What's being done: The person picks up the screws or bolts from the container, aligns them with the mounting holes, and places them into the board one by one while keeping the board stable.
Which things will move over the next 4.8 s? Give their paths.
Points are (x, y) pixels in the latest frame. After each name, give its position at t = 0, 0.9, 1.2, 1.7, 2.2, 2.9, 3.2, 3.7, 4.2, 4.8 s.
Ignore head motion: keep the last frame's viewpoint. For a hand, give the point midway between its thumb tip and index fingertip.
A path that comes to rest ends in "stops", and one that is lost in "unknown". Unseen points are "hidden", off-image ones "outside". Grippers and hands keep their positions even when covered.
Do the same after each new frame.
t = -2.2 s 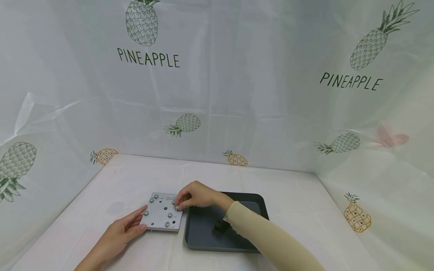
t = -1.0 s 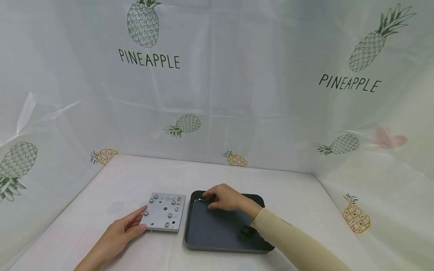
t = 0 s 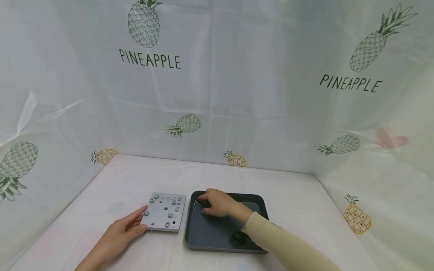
small silver screw: (199, 203) (199, 210) (198, 213) (197, 213) (198, 214) (198, 213) (200, 211) (202, 210) (202, 206) (196, 205)
right hand: (200, 209) (197, 216) (197, 218) (197, 218) (198, 220) (199, 218) (199, 216) (202, 214) (202, 208) (197, 207)

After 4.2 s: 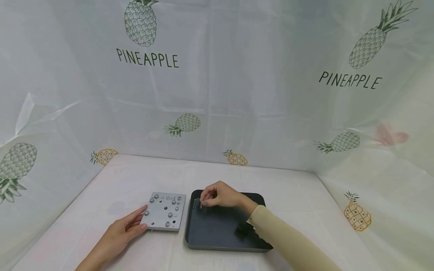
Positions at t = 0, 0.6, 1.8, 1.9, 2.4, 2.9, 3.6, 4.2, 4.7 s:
small silver screw: (201, 205) (196, 204) (175, 218) stops
right hand: (202, 208) (197, 207) (175, 221) (174, 221) (173, 223) (179, 214) (198, 204) (196, 207) (194, 212)

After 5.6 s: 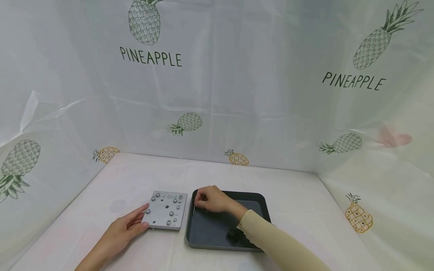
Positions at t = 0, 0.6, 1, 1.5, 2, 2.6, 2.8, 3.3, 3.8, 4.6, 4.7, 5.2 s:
small silver screw: (194, 209) (193, 210) (193, 211) (197, 210) (196, 210) (195, 209) (194, 208) (183, 205) (168, 198) (161, 197) stops
right hand: (195, 208) (194, 209) (193, 210) (195, 209) (196, 210) (196, 209) (194, 208) (184, 207) (168, 197) (159, 196) stops

